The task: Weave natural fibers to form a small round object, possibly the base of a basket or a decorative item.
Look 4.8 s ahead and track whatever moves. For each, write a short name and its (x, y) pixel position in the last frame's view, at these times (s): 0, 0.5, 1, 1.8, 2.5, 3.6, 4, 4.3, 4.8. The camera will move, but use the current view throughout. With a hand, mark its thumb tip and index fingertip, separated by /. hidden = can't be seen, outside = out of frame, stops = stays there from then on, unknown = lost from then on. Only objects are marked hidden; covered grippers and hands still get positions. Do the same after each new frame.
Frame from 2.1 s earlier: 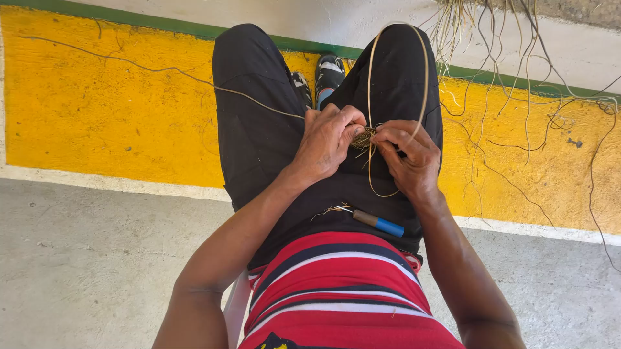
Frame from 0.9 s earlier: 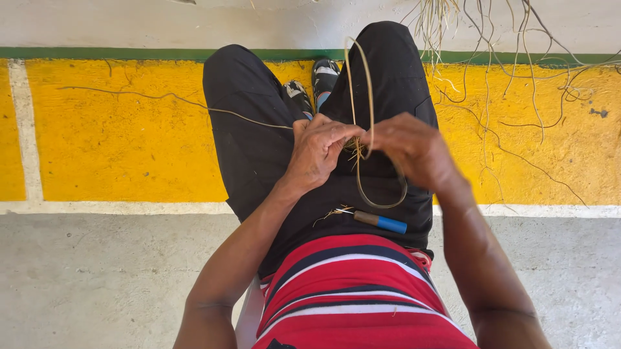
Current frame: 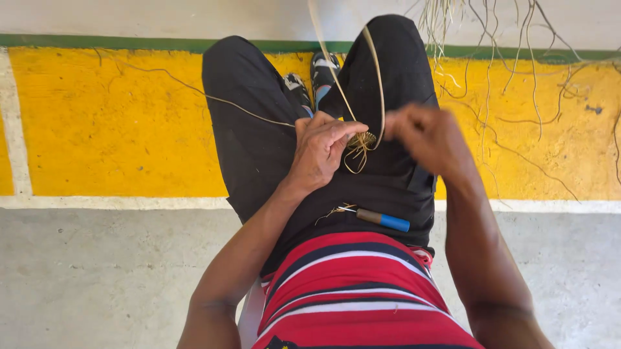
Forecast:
long pale weaving strand: (373, 48) (395, 28) (360, 35) (373, 23) (366, 43) (343, 62) (388, 23) (362, 80) (255, 86)
right hand: (387, 123)/(386, 130) (362, 164)/(355, 171) (396, 157)/(390, 150) (404, 153)/(401, 136) (411, 136)/(408, 138) (346, 108)/(346, 109) (343, 44)/(344, 54) outside/(363, 6) (360, 114)/(357, 114)

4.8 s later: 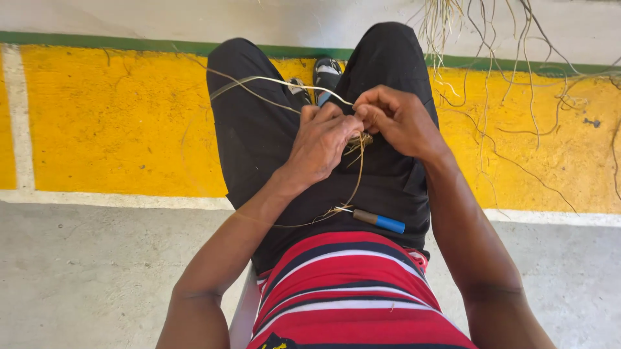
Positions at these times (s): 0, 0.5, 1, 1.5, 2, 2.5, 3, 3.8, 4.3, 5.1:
long pale weaving strand: (257, 79) (232, 139) (237, 171) (318, 17) (233, 164) (375, 64) (383, 24) (397, 48) (393, 44) (389, 61)
right hand: (361, 109)/(358, 109) (373, 96)/(374, 100) (388, 123)/(382, 118) (366, 129)/(366, 124) (373, 124)/(373, 122) outside (375, 133)/(380, 111) (369, 137)/(369, 133) (364, 137)/(368, 131) (385, 118)/(382, 100)

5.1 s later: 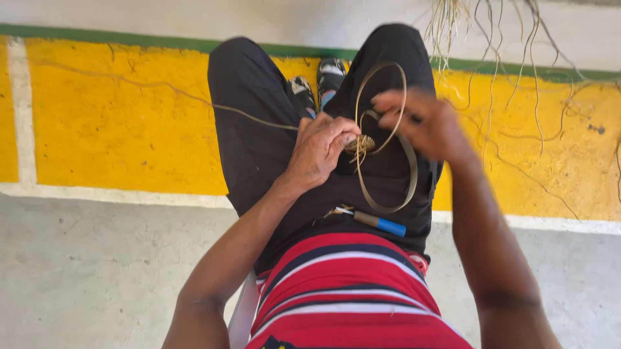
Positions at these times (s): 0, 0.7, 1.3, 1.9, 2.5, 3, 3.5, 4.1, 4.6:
long pale weaving strand: (390, 64) (376, 61) (379, 75) (382, 82) (395, 144) (421, 67) (374, 80) (227, 115) (222, 113)
left hand: (353, 137)/(357, 132) (351, 134)/(352, 133) (353, 140)/(358, 136) (353, 149)/(369, 139) (357, 148)/(369, 139) (351, 149)/(369, 140) (352, 136)/(360, 115) (343, 145)/(323, 139) (354, 143)/(348, 133)
right hand: (386, 121)/(383, 102) (370, 132)/(364, 127) (378, 123)/(369, 117) (363, 57)/(355, 70) (367, 116)/(363, 119) outside (435, 11)/(437, 21) (370, 152)/(374, 144) (374, 150)/(374, 141)

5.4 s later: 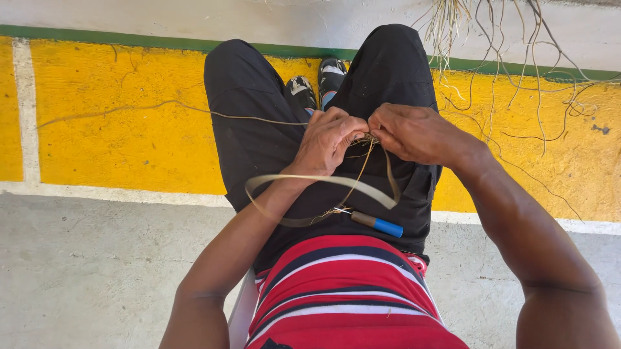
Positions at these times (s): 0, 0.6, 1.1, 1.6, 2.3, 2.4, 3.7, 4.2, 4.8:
long pale weaving strand: (254, 182) (252, 100) (377, 90) (383, 74) (394, 45) (403, 40) (376, 43) (372, 88) (255, 160)
left hand: (362, 136)/(367, 129) (359, 135)/(364, 130) (358, 137)/(366, 133) (361, 124)/(363, 120) (359, 121)/(360, 119) (359, 121)/(359, 119) (359, 129)/(363, 126) (361, 135)/(367, 131) (354, 139)/(376, 123)
right hand: (376, 136)/(378, 129) (387, 101)/(382, 100) (383, 27)/(383, 39) unknown

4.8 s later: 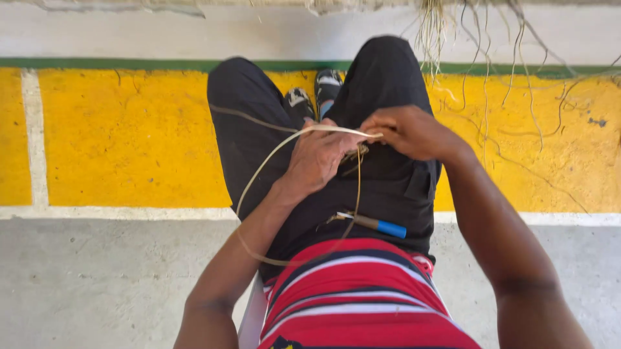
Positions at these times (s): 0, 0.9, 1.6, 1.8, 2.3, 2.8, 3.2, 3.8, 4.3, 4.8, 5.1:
long pale weaving strand: (254, 174) (282, 192) (348, 84) (375, 41) (385, 62) (382, 91) (391, 128) (404, 136) (352, 115) (246, 218) (239, 199)
left hand: (349, 148)/(369, 133) (347, 148)/(356, 139) (351, 139)/(358, 131) (350, 138)/(356, 129) (347, 138)/(355, 128) (350, 141)/(355, 127) (349, 145)/(351, 142) (351, 143)/(355, 139) (349, 145)/(352, 141) (350, 155)/(365, 140) (353, 156)/(365, 136)
right hand: (376, 132)/(367, 129) (375, 116)/(363, 115) unknown

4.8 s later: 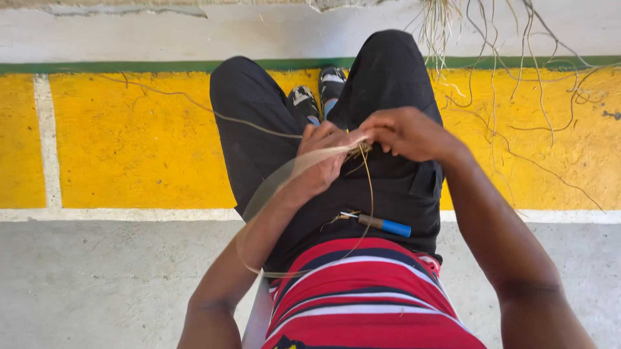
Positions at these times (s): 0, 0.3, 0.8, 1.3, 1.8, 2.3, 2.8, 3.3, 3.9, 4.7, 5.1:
small round woven fiber piece: (359, 148) (358, 147) (361, 146) (360, 154) (351, 139) (347, 141) (347, 142) (345, 141) (343, 142) (352, 145) (353, 142)
long pale weaving strand: (248, 213) (241, 195) (261, 190) (294, 209) (345, 76) (374, 53) (375, 56) (370, 59) (369, 57) (395, 160) hidden
left hand: (351, 149)/(365, 133) (353, 150)/(364, 129) (350, 150)/(369, 131) (353, 153)/(369, 140) (344, 140)/(356, 124) (343, 137)/(353, 112) (344, 134)/(351, 113) (343, 134)/(351, 112) (340, 135)/(343, 123) (342, 140)/(349, 135) (343, 141)/(350, 135)
right hand: (372, 129)/(365, 130) (362, 139)/(358, 138) (356, 95)/(357, 98) (357, 84)/(355, 90) outside (364, 146)/(364, 139) (364, 143)/(363, 139) (361, 143)/(360, 138) (355, 142)/(357, 133) (354, 98)/(348, 93) unknown

